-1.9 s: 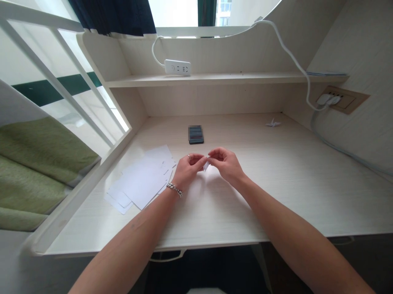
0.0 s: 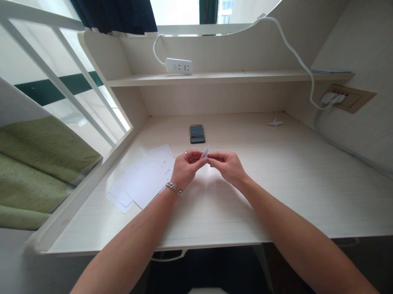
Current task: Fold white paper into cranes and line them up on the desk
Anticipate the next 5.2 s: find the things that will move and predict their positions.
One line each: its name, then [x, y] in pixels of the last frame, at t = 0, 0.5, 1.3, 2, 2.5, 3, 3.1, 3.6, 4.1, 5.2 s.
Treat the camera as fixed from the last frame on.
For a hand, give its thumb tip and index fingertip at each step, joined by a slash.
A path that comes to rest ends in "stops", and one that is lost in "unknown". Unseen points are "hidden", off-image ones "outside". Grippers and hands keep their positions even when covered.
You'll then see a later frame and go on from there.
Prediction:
white paper crane: [206, 154] [207, 153] [207, 153] [207, 155] [206, 155] [209, 157] [209, 158] [209, 162] stops
right hand: [206, 160]/[204, 157] [207, 156]/[206, 155] [208, 155]/[206, 155] [208, 156]/[208, 155] [208, 158]/[207, 153] [208, 157]/[214, 151] [208, 157]/[213, 150] [208, 159]/[212, 154] [205, 161]/[207, 158] [207, 157]/[210, 155]

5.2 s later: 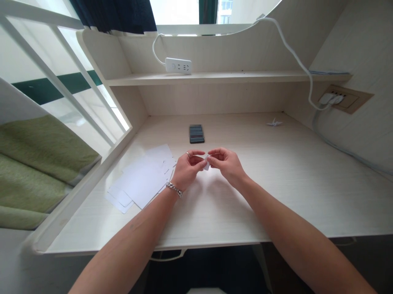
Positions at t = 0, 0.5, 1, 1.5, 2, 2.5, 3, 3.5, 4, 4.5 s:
right hand: [207, 157]/[209, 155] [207, 160]/[207, 158] [207, 161]/[207, 157] [207, 162]/[206, 160] [207, 162]/[206, 159] [206, 161]/[206, 159] [207, 163]/[206, 160] [207, 166]/[207, 163] [208, 169]/[208, 167] [207, 169]/[208, 168]

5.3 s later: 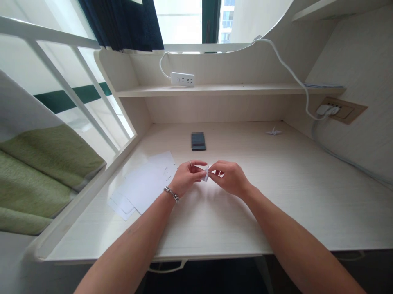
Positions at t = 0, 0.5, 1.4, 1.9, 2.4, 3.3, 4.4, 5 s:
left hand: [209, 173]/[207, 165] [209, 171]/[205, 164] [208, 166]/[200, 158] [209, 165]/[197, 159] [207, 166]/[197, 156] [211, 172]/[204, 172] [207, 168]/[203, 166] [207, 172]/[206, 170]
right hand: [210, 173]/[208, 175] [209, 171]/[206, 173] [206, 167]/[207, 170] [206, 165]/[206, 167] [208, 163]/[209, 169] [208, 168]/[207, 171] [212, 166]/[212, 166] [213, 169]/[212, 171]

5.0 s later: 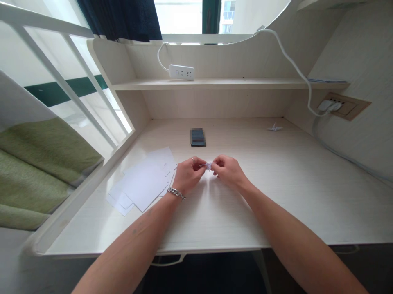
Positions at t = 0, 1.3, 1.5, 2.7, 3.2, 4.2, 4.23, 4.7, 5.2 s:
white paper crane: [209, 165] [208, 164] [209, 161] [208, 163] [207, 160] [209, 160] [209, 160] [209, 160] [205, 157]
left hand: [207, 168]/[206, 166] [208, 161]/[204, 169] [207, 159]/[204, 167] [207, 159]/[202, 167] [203, 154]/[200, 163] [200, 154]/[198, 163] [199, 153]/[198, 163] [204, 155]/[200, 163] [200, 153]/[196, 164]
right hand: [213, 165]/[212, 168] [210, 163]/[212, 171] [215, 160]/[216, 167] [212, 159]/[211, 168] [216, 154]/[217, 167] [212, 157]/[215, 163] [212, 157]/[215, 163] [214, 155]/[217, 163] [216, 151]/[218, 160]

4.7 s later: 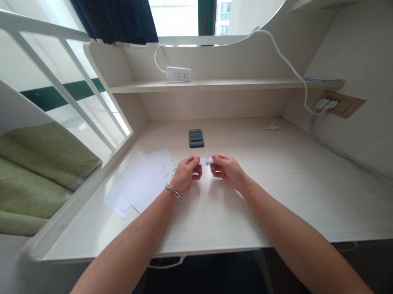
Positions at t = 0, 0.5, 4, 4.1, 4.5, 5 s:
white paper crane: [207, 161] [204, 158] [276, 130] stops
right hand: [212, 155]/[215, 163] [214, 152]/[217, 160] [279, 133]/[281, 133] [280, 135]/[282, 135] [247, 153]/[245, 155] [208, 164]/[206, 167]

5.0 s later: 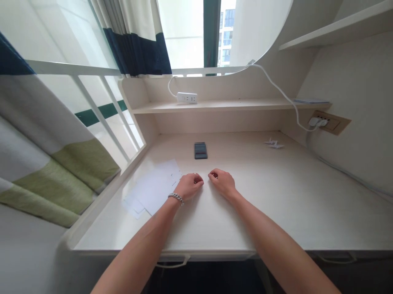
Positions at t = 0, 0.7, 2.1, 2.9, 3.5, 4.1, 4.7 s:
white paper sheet: hidden [156, 196] [169, 188] [213, 191] [216, 192] [216, 193] [213, 186]
left hand: [202, 183]/[203, 185] [155, 189]/[144, 187] [166, 189]/[169, 188] [202, 199]/[207, 192] [207, 204]/[211, 196] [211, 207]/[211, 195] [212, 202]/[215, 198]
right hand: [210, 175]/[209, 177] [213, 183]/[211, 185] [210, 180]/[210, 185] [219, 182]/[217, 172] [226, 182]/[222, 178] [227, 192]/[220, 185] [221, 192]/[216, 190]

